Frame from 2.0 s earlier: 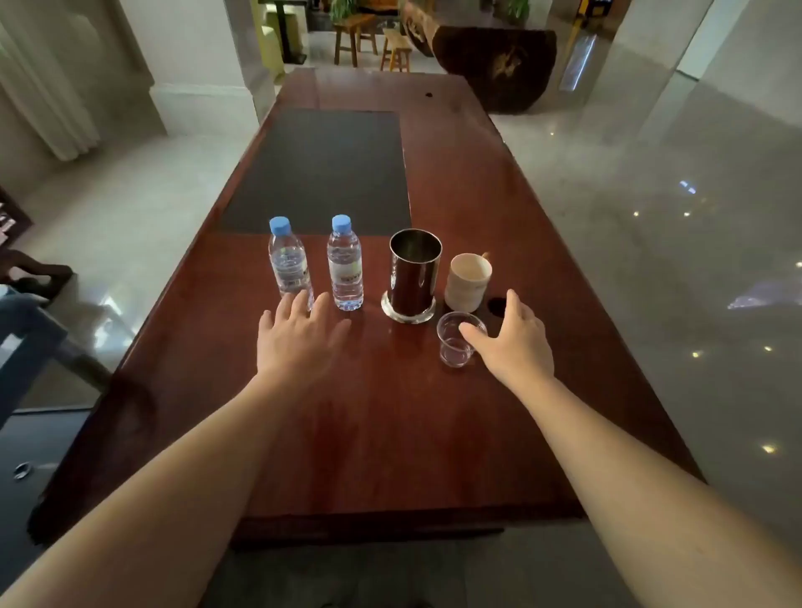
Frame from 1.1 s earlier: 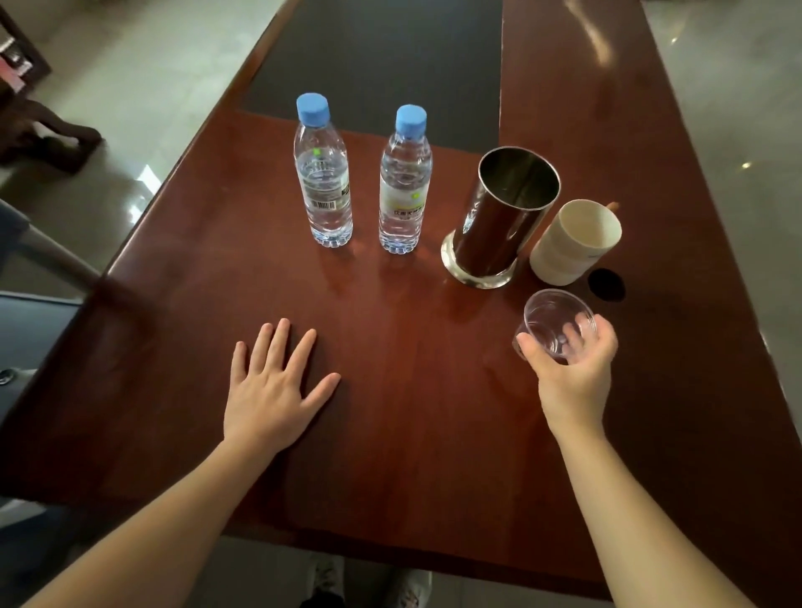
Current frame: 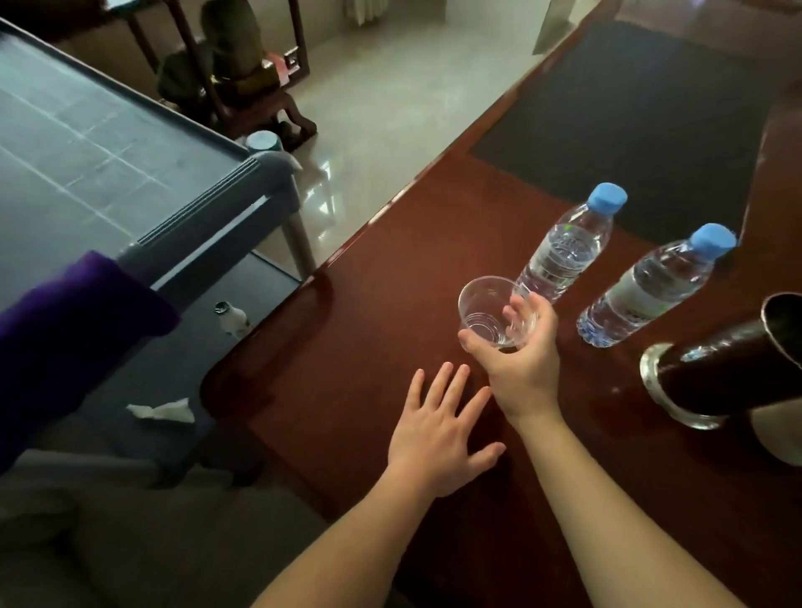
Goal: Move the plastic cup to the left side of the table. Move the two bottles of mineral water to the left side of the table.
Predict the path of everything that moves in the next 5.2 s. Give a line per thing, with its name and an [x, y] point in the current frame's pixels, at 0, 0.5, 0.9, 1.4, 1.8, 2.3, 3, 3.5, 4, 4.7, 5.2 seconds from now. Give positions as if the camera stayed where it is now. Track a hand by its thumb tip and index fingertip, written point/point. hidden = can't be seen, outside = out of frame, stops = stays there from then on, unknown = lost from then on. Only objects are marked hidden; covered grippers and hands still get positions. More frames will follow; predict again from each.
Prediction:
clear plastic cup: [493, 315] [437, 305] [430, 303] stops
water bottle with blue cap: [566, 249] [566, 249] [566, 249] [566, 249] [566, 249] [566, 249] [571, 253] [574, 243] [474, 184] [265, 256] [258, 312]
water bottle with blue cap: [649, 290] [649, 290] [649, 290] [649, 290] [649, 290] [649, 290] [647, 289] [636, 277] [551, 211] [353, 228] [331, 256]
left hand: [501, 441]/[486, 382] [502, 443]/[487, 380] [505, 442]/[488, 380] [505, 424]/[490, 368] [546, 338]/[544, 263] [576, 272]/[563, 201] [620, 270]/[583, 205] [611, 245]/[583, 207] [512, 177]/[472, 137] [306, 241]/[254, 209] [292, 293]/[240, 265]
right hand: [462, 333]/[518, 294] [409, 323]/[462, 279] [421, 343]/[483, 284] [535, 370]/[560, 332] [640, 379]/[672, 331] [659, 323]/[723, 282] [628, 254]/[681, 256] [626, 245]/[673, 244] [534, 181]/[575, 171] [315, 202]/[356, 189] [289, 240]/[326, 218]

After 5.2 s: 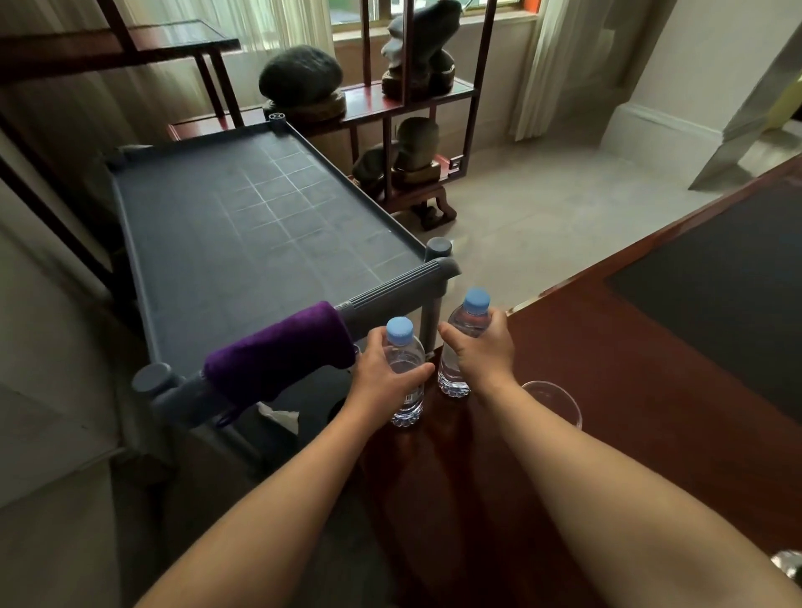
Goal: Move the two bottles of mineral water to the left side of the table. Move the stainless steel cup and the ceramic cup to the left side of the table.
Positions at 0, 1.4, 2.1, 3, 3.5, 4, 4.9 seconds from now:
water bottle with blue cap: [464, 343] [449, 352] stops
stainless steel cup: outside outside outside outside outside outside [547, 318]
white ceramic mug: outside outside outside outside outside outside [652, 326]
left hand: [432, 366]/[400, 333] [725, 352]/[697, 299] outside outside outside outside/[794, 364] [569, 350]/[517, 309]
right hand: [440, 324]/[471, 315] [751, 384]/[787, 363] outside outside outside outside [616, 334]/[663, 315]

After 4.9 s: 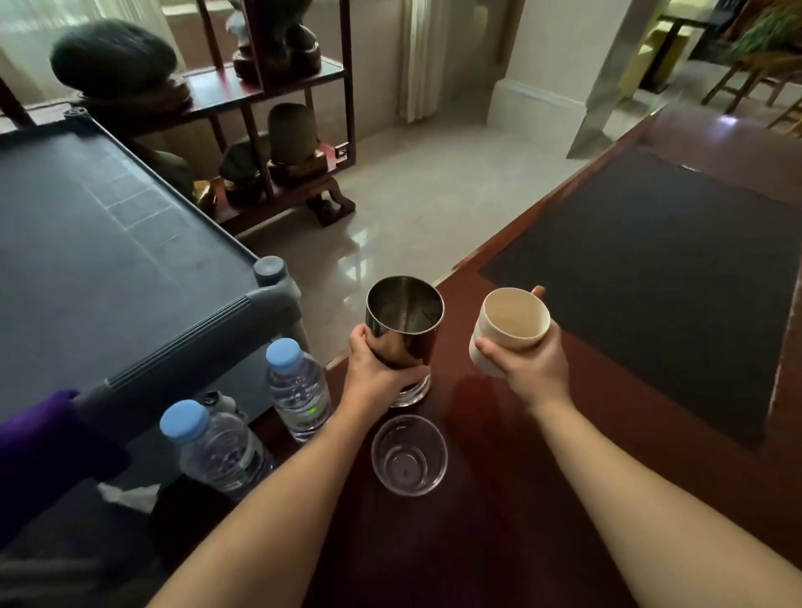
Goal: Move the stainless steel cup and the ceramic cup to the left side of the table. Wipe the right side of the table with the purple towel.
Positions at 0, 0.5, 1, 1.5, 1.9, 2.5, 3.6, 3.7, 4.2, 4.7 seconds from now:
white ceramic mug: [510, 330] [463, 310] stops
purple towel: [50, 458] [50, 458] [50, 458] [50, 458] [50, 458] [50, 458] [54, 456] [54, 457] outside [360, 425]
left hand: [431, 371]/[375, 329] [422, 373]/[366, 328] [422, 376]/[366, 331] [431, 373]/[353, 317] [408, 333]/[371, 305] [170, 338]/[136, 305] outside outside outside [278, 396]/[279, 337]
right hand: [477, 343]/[522, 312] [434, 320]/[475, 295] [429, 318]/[469, 295] [463, 340]/[511, 308] [487, 323]/[515, 299] [309, 297]/[349, 258] outside/[75, 403] outside/[66, 409] outside/[5, 387] [387, 440]/[376, 409]

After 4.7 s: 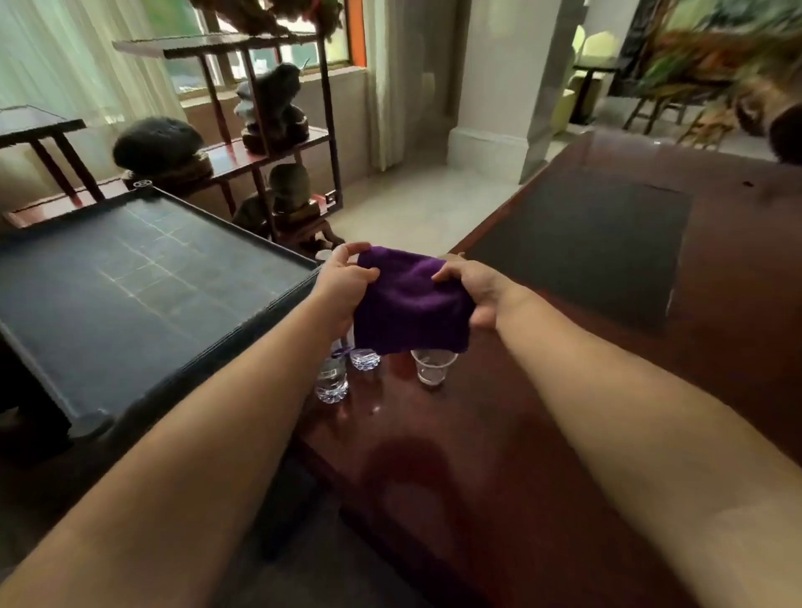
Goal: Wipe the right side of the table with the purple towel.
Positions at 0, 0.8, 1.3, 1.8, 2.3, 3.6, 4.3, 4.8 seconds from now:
purple towel: [411, 302] [601, 516] [576, 541] outside outside [600, 480] outside [623, 474]
left hand: [375, 279]/[374, 249] [578, 467]/[588, 439] [555, 488]/[559, 465] [552, 488]/[538, 446] stops
right hand: [430, 285]/[422, 278] [637, 524]/[637, 515] [614, 545]/[616, 549] outside outside [568, 459]/[574, 440] [793, 572]/outside [596, 446]/[608, 432]

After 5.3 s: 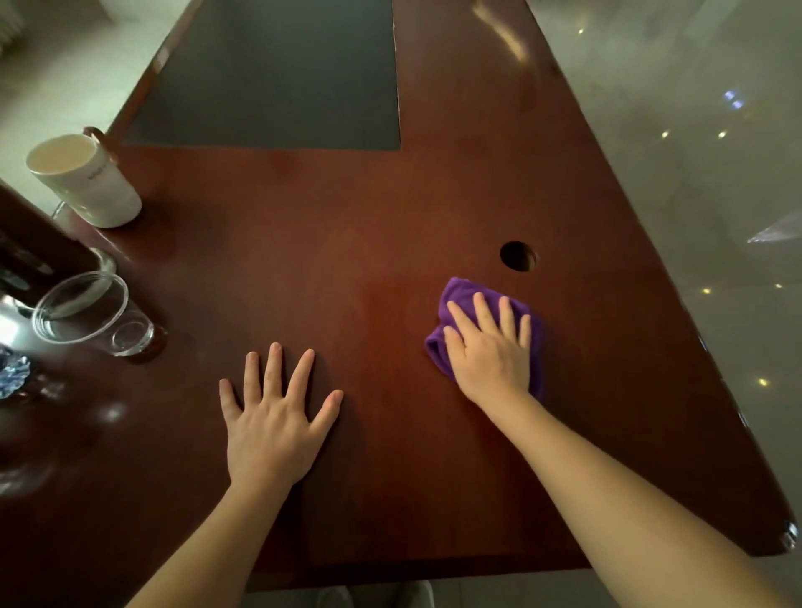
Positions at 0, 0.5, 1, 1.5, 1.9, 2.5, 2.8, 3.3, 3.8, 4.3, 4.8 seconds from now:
purple towel: [486, 338] [457, 319] [344, 254] [484, 241] [386, 289] [408, 232] [465, 237] [478, 334] [476, 446] [471, 460] [471, 460]
right hand: [448, 330]/[453, 306] [429, 291]/[431, 272] [303, 250]/[305, 235] [453, 230]/[461, 219] [343, 286]/[348, 266] [371, 225]/[377, 212] [432, 224]/[440, 211] [437, 328]/[443, 304] [428, 442]/[430, 408] [375, 413]/[386, 370] [155, 360]/[185, 285]

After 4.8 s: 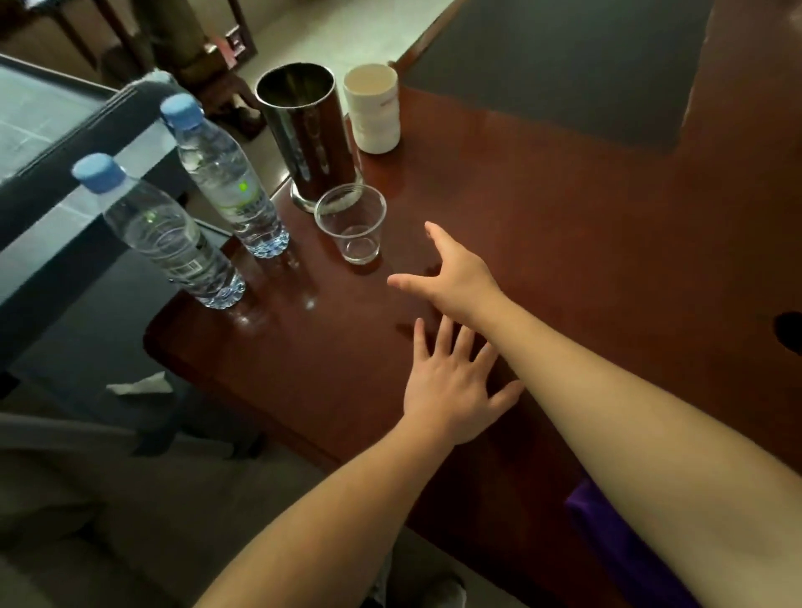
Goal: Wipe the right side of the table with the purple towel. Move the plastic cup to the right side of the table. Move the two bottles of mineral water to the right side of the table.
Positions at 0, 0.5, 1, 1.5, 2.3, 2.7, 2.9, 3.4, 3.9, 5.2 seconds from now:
clear plastic cup: [353, 223] [348, 221] [390, 214] [617, 273] [801, 413] outside outside outside outside hidden
water bottle with blue cap: [165, 237] [165, 237] [165, 237] [165, 237] [165, 237] [165, 237] [165, 237] [165, 237] [165, 237] [177, 222]
water bottle with blue cap: [228, 181] [228, 181] [228, 181] [228, 181] [228, 181] [228, 181] [228, 181] [228, 181] [228, 181] [248, 188]
left hand: [522, 377]/[501, 320] [516, 380]/[496, 318] [522, 377]/[500, 321] [523, 380]/[502, 325] [522, 379]/[502, 324] [522, 380]/[501, 323] [526, 375]/[505, 320] [627, 282]/[553, 259] [212, 238]/[167, 207] [198, 197]/[155, 169]
right hand: [390, 277]/[428, 222] [324, 248]/[358, 197] [364, 244]/[402, 193] [563, 295]/[619, 253] [686, 404]/[747, 363] [683, 410]/[758, 363] [729, 440]/[797, 373] outside [439, 221]/[485, 169] [185, 181]/[217, 148]

